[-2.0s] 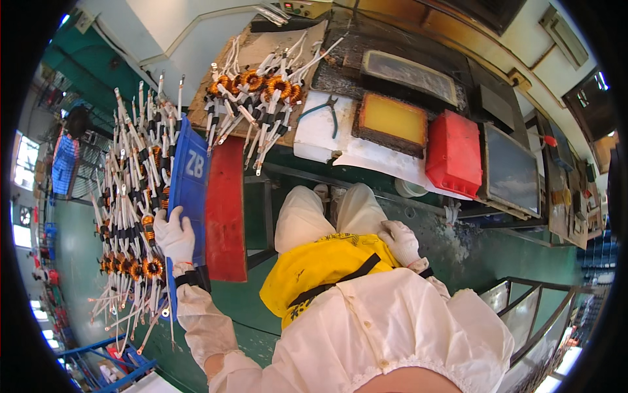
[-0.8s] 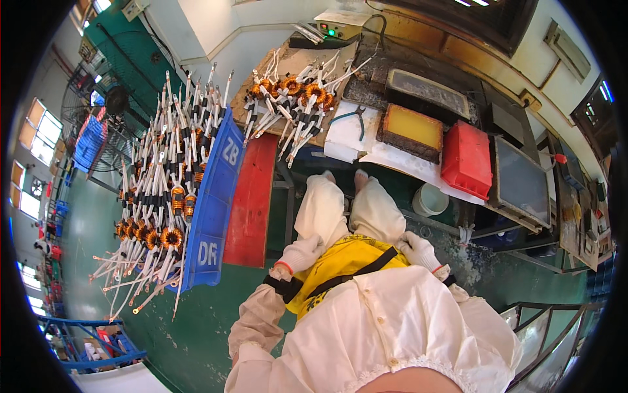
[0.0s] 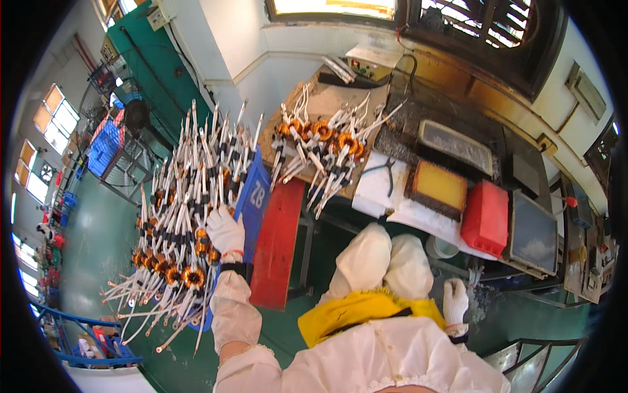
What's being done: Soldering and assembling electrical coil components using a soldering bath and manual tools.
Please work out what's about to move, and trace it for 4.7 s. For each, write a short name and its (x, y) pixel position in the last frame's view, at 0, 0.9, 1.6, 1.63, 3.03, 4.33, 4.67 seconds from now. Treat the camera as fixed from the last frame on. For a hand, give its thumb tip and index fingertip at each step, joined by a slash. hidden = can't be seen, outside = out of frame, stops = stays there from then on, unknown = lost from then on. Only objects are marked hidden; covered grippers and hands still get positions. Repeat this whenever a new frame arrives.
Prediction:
left hand: (238, 214)/(222, 207) (374, 264)/(369, 254) (327, 331)/(329, 313) (327, 328)/(328, 312) (356, 256)/(341, 247) (363, 207)/(360, 203) (379, 208)/(375, 207)
right hand: (449, 283)/(449, 282) (423, 291)/(431, 287) (408, 341)/(420, 318) (409, 343)/(421, 321) (440, 299)/(447, 298) (438, 301)/(440, 300) (442, 310)/(444, 309)

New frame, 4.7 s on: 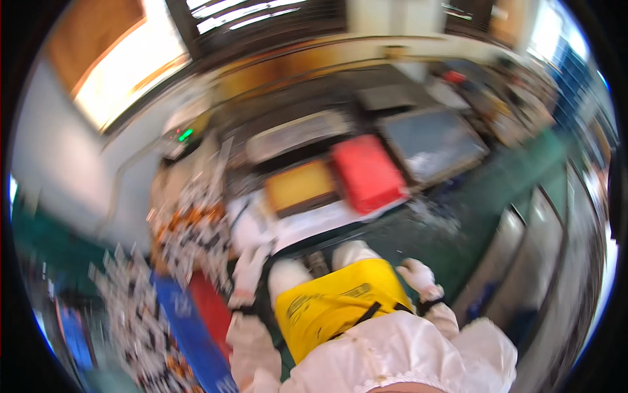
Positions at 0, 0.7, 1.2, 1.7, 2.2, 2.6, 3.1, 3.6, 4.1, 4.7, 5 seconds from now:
copper toroidal coil with white leads: (199, 216) (204, 217) (190, 206) (251, 214) (379, 176) (381, 152) (377, 160) (369, 162) stops
left hand: (261, 248)/(262, 246) (216, 229)/(203, 231) (200, 218)/(199, 225) (251, 240)/(255, 235) (371, 283)/(367, 262) (411, 294)/(409, 289) (363, 270)/(366, 265) (311, 167)/(322, 168) (296, 162)/(295, 155) (290, 170)/(290, 171) (287, 195)/(281, 192)
right hand: (400, 268)/(402, 265) (399, 266)/(402, 263) (395, 262)/(397, 259) (380, 230)/(376, 220) (389, 178)/(381, 167) (390, 157)/(379, 142) (387, 162)/(378, 145) (377, 165)/(371, 152) stops

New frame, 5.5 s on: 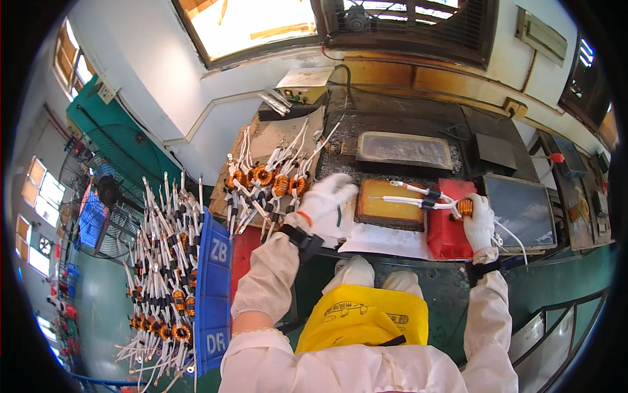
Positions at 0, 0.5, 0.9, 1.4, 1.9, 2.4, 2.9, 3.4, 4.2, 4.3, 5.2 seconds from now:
copper toroidal coil with white leads: (465, 206) (470, 213) (474, 218) (467, 210) (471, 213) (473, 217) (479, 215) (468, 207) stops
copper toroidal coil with white leads: (240, 178) (237, 179) (242, 180) (220, 170) (257, 179) (422, 287) (448, 236) (457, 221) stops
left hand: (351, 190)/(347, 180) (243, 186)/(239, 195) (245, 193)/(239, 197) (222, 183)/(226, 185) (249, 208)/(256, 199) (389, 287)/(406, 274) (449, 215)/(452, 202) (464, 232)/(462, 193) (450, 236)/(462, 189) (450, 235)/(462, 189) (454, 232)/(463, 190)
right hand: (471, 214)/(469, 199) (475, 220)/(473, 203) (477, 223)/(474, 205) (473, 218)/(473, 197) (479, 225)/(484, 205) (435, 290)/(434, 274) (454, 245)/(459, 226) (459, 230)/(464, 217) (461, 229)/(469, 212) (461, 230)/(469, 212) (465, 220)/(475, 185)

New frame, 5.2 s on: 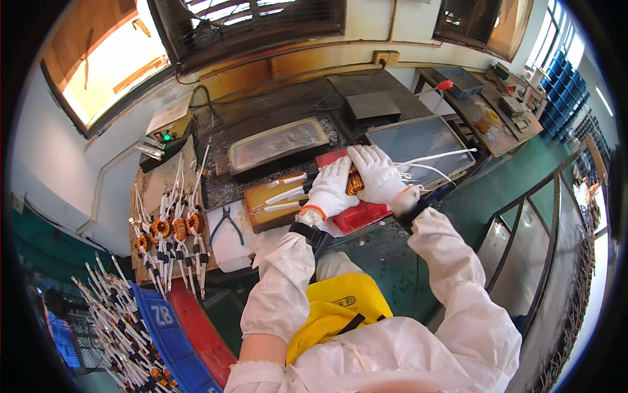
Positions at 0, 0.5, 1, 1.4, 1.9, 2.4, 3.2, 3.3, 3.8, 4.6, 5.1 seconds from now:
left hand: (356, 200)/(347, 157) (349, 181)/(347, 157) (274, 196)/(270, 182) (260, 191)/(267, 185) (330, 179)/(325, 165) (333, 181)/(327, 171) stops

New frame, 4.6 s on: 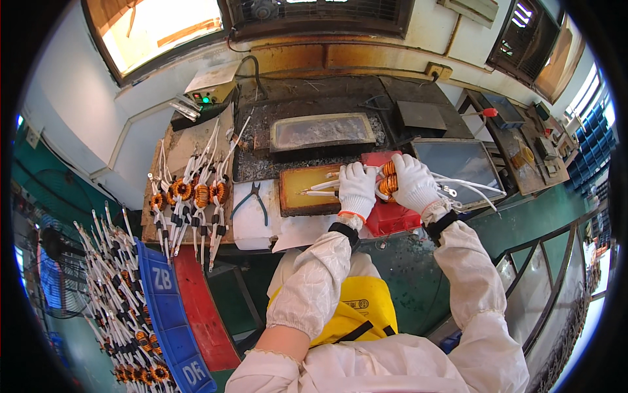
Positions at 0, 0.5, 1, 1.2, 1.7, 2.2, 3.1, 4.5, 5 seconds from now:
copper toroidal coil with white leads: (390, 169) (389, 168) (389, 169) (389, 168) (395, 172) (396, 169) (394, 170) (391, 166) (386, 152)
copper toroidal coil with white leads: (389, 185) (388, 184) (388, 184) (389, 184) (392, 186) (391, 184) (388, 184) (387, 178) (381, 163)
left hand: (369, 176)/(368, 169) (368, 177)/(368, 169) (370, 177)/(366, 171) (369, 178)/(369, 169) (375, 176)/(374, 166) (362, 187)/(356, 190) (332, 155)/(339, 161) (377, 169)/(381, 154) (376, 154)/(377, 143)
right hand: (397, 185)/(397, 160) (396, 187)/(396, 162) (396, 186)/(396, 160) (397, 186)/(396, 159) (400, 190)/(403, 163) (395, 188)/(402, 165) (392, 188)/(400, 166) (392, 180)/(400, 160) (385, 166)/(396, 149)

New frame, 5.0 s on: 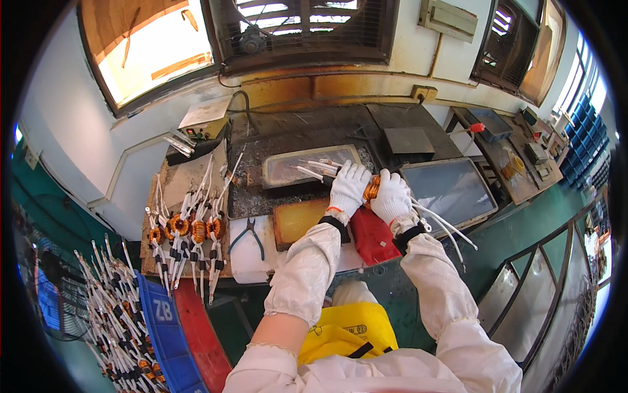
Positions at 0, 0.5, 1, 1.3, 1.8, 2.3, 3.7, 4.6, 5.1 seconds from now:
right hand: (374, 196)/(385, 178) (372, 189)/(384, 172) (374, 185)/(384, 172) stops

